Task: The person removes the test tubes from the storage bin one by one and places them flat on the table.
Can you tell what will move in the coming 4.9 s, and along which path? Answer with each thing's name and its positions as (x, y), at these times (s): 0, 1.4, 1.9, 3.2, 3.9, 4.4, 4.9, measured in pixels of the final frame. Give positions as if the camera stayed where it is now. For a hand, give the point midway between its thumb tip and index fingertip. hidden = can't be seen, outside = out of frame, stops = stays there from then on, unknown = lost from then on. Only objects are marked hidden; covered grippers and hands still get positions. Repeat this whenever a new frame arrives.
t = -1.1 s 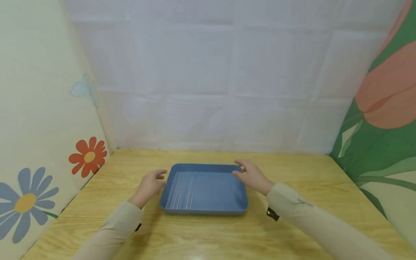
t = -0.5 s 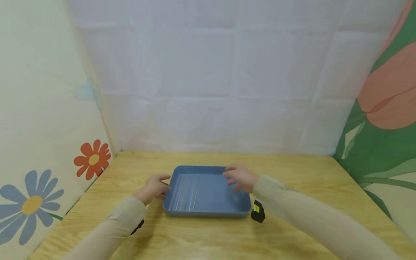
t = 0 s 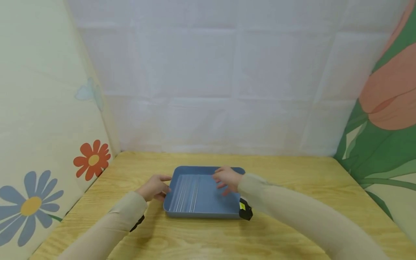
clear test tube: (195, 195) (195, 195) (195, 196) (209, 185) (223, 184) (230, 184) (235, 182)
right hand: (206, 175) (189, 184) (187, 189) (199, 177) (212, 172) (220, 172) (224, 170)

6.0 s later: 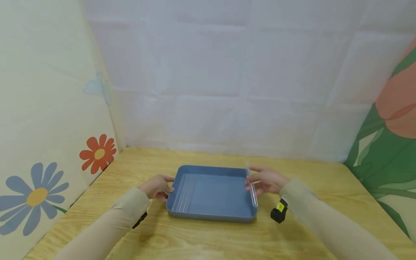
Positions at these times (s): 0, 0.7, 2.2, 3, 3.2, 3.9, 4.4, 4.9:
clear test tube: (252, 186) (261, 187) (283, 184) (295, 186) (297, 187) (303, 189) (307, 191) (311, 193)
right hand: (241, 172) (249, 173) (272, 171) (284, 175) (286, 176) (292, 177) (296, 180) (300, 182)

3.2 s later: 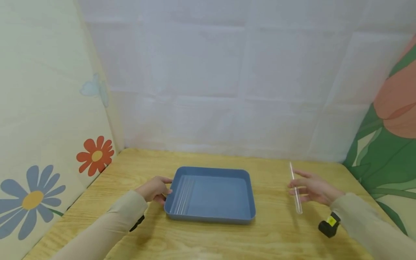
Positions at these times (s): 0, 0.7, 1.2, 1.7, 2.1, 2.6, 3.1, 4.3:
clear test tube: (296, 188) (302, 189) (306, 192) (310, 194) (312, 194) (315, 197) (319, 199) (330, 202)
right hand: (285, 176) (291, 178) (295, 180) (299, 182) (302, 183) (304, 184) (308, 186) (315, 189)

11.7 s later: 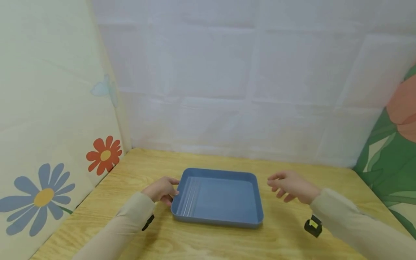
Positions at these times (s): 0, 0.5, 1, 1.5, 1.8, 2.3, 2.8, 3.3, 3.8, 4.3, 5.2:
clear test tube: (195, 197) (195, 197) (195, 197) (195, 197) (195, 197) (195, 197) (195, 197) (195, 197) (195, 197) (195, 196) (203, 194)
right hand: (261, 182) (251, 182) (240, 184) (228, 182) (220, 182) (210, 180) (203, 175) (194, 182) (192, 187) (190, 192) (193, 188)

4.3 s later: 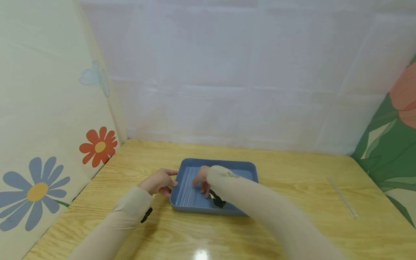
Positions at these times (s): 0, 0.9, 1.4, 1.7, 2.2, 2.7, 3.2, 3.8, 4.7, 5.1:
clear test tube: (194, 188) (202, 186) (207, 183) (210, 179) (219, 180) (230, 181) (240, 181) (253, 181) (280, 183) (285, 183)
right hand: (189, 184) (192, 179) (197, 175) (199, 172) (206, 169) (217, 169) (227, 169) (239, 170) (265, 172) (270, 172)

